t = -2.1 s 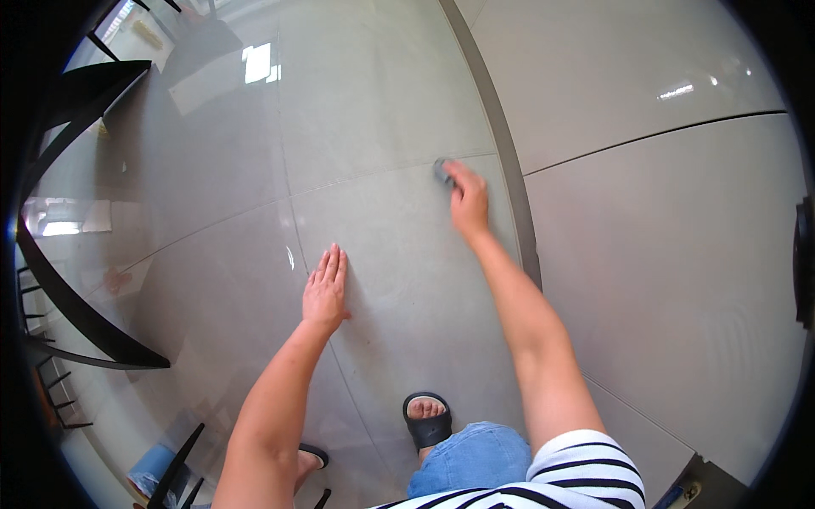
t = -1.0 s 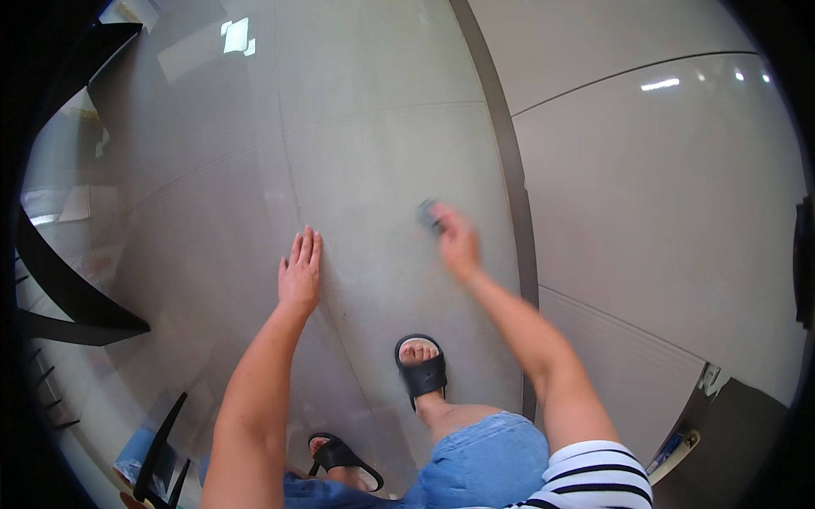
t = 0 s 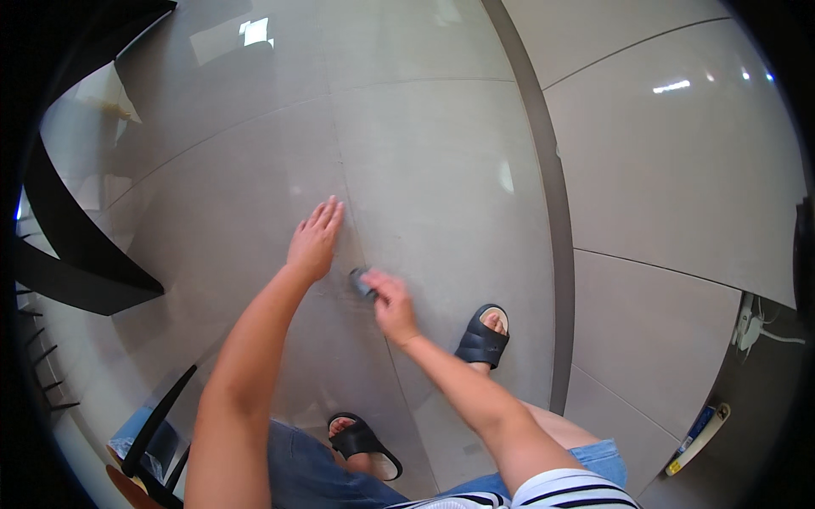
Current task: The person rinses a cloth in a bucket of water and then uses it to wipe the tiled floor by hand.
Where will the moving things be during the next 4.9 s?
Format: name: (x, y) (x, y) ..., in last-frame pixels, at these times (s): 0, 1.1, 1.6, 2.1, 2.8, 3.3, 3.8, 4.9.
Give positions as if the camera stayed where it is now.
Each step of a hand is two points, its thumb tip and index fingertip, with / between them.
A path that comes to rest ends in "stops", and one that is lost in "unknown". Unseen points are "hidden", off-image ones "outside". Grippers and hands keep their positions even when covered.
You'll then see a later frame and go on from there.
small grey cloth: (363, 282) (408, 229) (379, 148) (334, 229) (268, 262) (233, 319) (271, 172) (324, 254)
left hand: (331, 261)/(338, 204) (332, 277)/(327, 213) (294, 294)/(266, 232) (295, 295)/(266, 232) (256, 329)/(255, 334) (229, 348)/(220, 331) (237, 324)/(226, 299) (289, 284)/(266, 255)
right hand: (392, 289)/(375, 272) (416, 253)/(401, 236) (390, 162)/(378, 143) (357, 237)/(337, 227) (290, 268)/(270, 267) (250, 314)/(234, 321) (285, 181)/(265, 175) (350, 267)/(324, 258)

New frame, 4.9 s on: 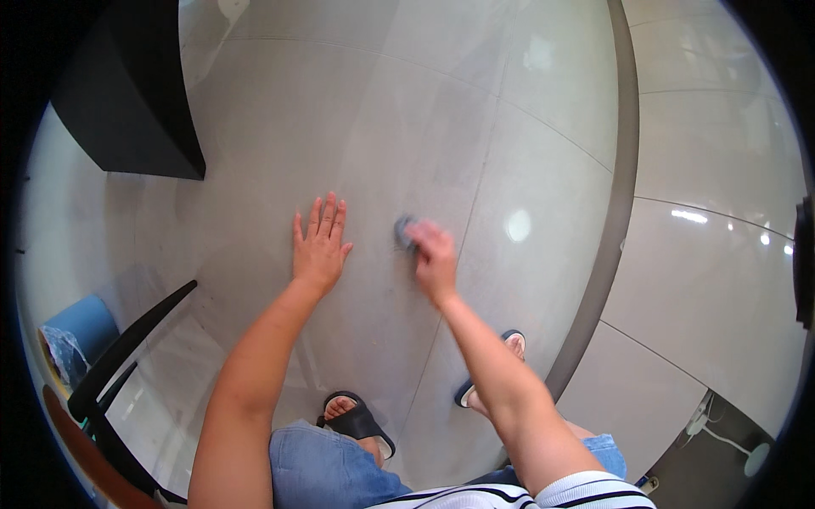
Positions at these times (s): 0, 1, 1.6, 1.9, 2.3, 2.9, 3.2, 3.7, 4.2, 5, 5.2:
small grey cloth: (406, 232) (430, 236) (440, 278) (495, 195) (417, 329) (451, 308) (505, 268) (513, 201) (530, 231) (487, 257) (495, 270)
left hand: (346, 244)/(340, 203) (337, 234)/(333, 194) (381, 275)/(407, 207) (382, 274)/(410, 205) (377, 276)/(402, 205) (392, 273)/(409, 208) unknown
right hand: (424, 255)/(407, 236) (438, 257)/(426, 244) (459, 288)/(446, 280) (499, 217)/(494, 200) (438, 320)/(424, 317) (464, 312)/(460, 299) (510, 273)/(518, 259) (512, 223)/(506, 204) (520, 253)/(516, 238) (498, 280)/(491, 268) (514, 279)/(506, 270)

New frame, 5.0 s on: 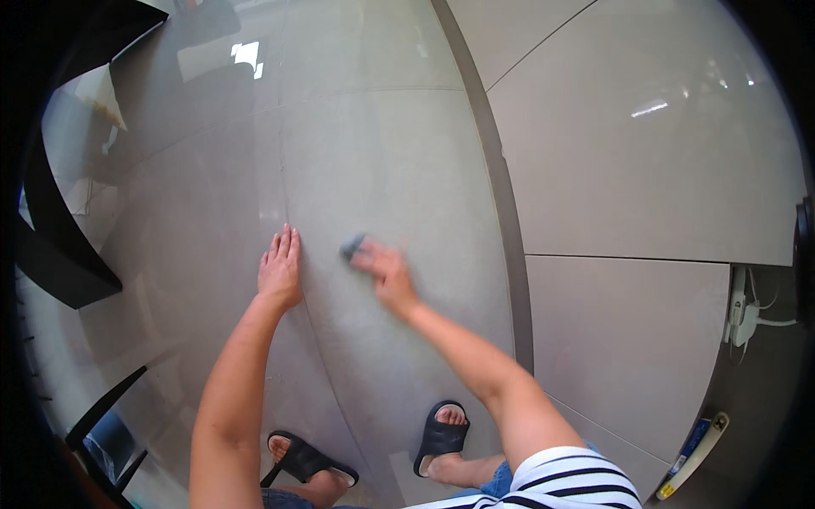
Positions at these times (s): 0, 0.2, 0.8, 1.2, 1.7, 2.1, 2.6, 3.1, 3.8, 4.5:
small grey cloth: (355, 251) (369, 260) (340, 349) (394, 246) (486, 211) (355, 341) (433, 299) (441, 275) (455, 358) (512, 360)
left hand: (297, 292)/(297, 230) (297, 308)/(291, 233) (304, 306)/(299, 231) (303, 305)/(299, 229) (324, 299)/(335, 247) (319, 283)/(348, 250) (345, 306)/(369, 265) (346, 309)/(372, 262) (386, 339)/(415, 291) (391, 354)/(415, 310)
right hand: (386, 269)/(363, 259) (399, 259)/(380, 255) (371, 335)/(348, 341) (419, 272)/(399, 259) (485, 230)/(478, 200) (384, 345)/(354, 335) (452, 320)/(431, 297) (437, 297)/(431, 280) (469, 376)/(466, 351) (493, 380)/(496, 363)

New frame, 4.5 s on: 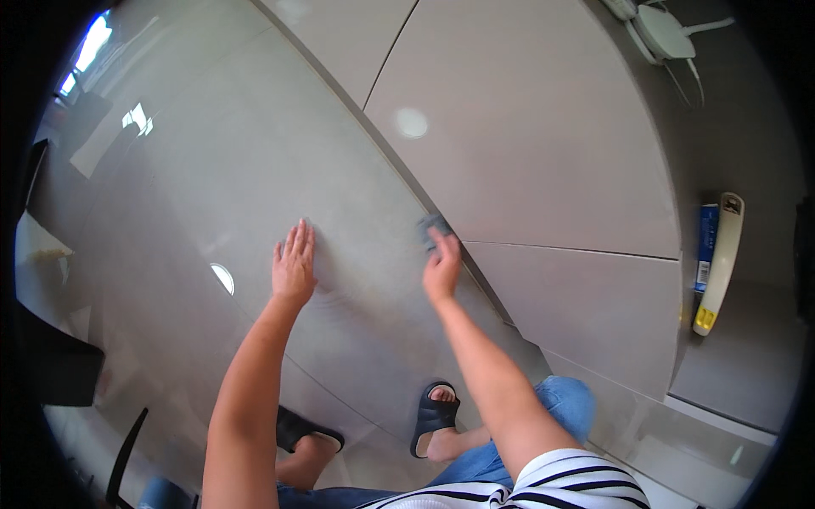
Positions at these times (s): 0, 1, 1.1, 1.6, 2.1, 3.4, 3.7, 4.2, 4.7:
small grey cloth: (434, 232) (353, 231) (383, 201) (296, 227) (256, 285) (235, 324) (204, 322) (222, 349) (255, 321)
left hand: (310, 282)/(305, 227) (284, 352)/(257, 315) (290, 353)/(252, 320) (283, 366)/(235, 341) (268, 360)/(246, 346) (260, 407)/(255, 399) (279, 413)/(258, 406) (277, 423)/(253, 414) (277, 404)/(254, 383)
right hand: (426, 262)/(416, 242) (374, 247)/(359, 232) (379, 226)/(368, 207) (310, 246)/(287, 233) (278, 290)/(252, 293) (249, 322)/(232, 325) (218, 326)/(199, 334) (239, 338)/(223, 355) (274, 310)/(255, 325)

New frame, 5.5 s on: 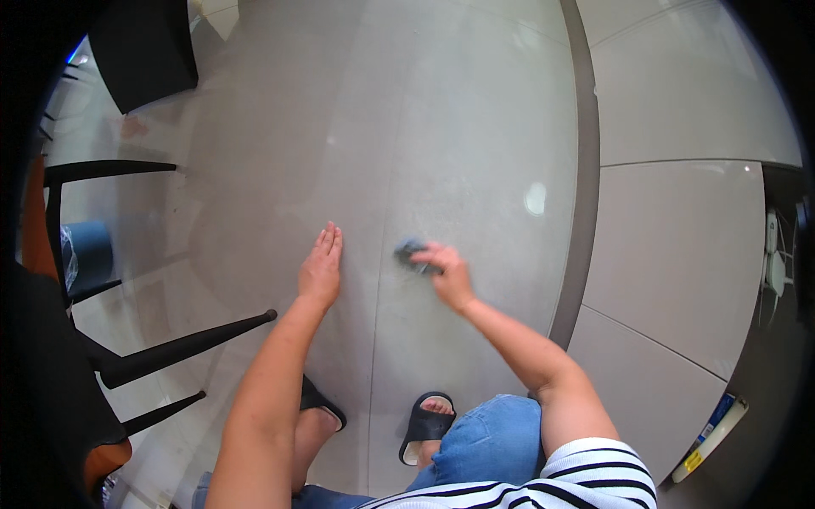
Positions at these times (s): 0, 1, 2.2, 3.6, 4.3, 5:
small grey cloth: (414, 256) (392, 305) stops
orange chair with black legs: (61, 331) (61, 331) (61, 377) hidden hidden outside
right hand: (440, 271)/(416, 255) outside/(460, 402) unknown

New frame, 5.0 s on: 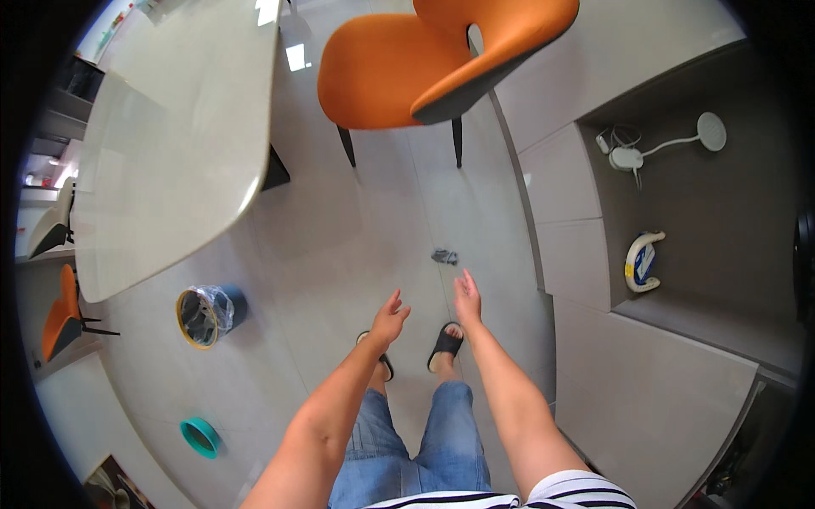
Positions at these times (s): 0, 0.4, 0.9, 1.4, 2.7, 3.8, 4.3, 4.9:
small grey cloth: (444, 257) (444, 257) (446, 243) (431, 259) (361, 219) (366, 253) (361, 243) (355, 230)
left hand: (411, 307)/(398, 288) (406, 312)/(397, 293) (406, 264)/(403, 239) (383, 263)/(381, 230) (361, 267)/(335, 234) (350, 289)/(326, 263) (351, 290)/(325, 265) unknown
right hand: (455, 278)/(466, 268) (441, 302)/(442, 283) (452, 251)/(450, 239) (440, 260)/(434, 252) (374, 221)/(361, 220) (377, 254)/(364, 251) (372, 248)/(361, 241) (365, 239)/(353, 235)

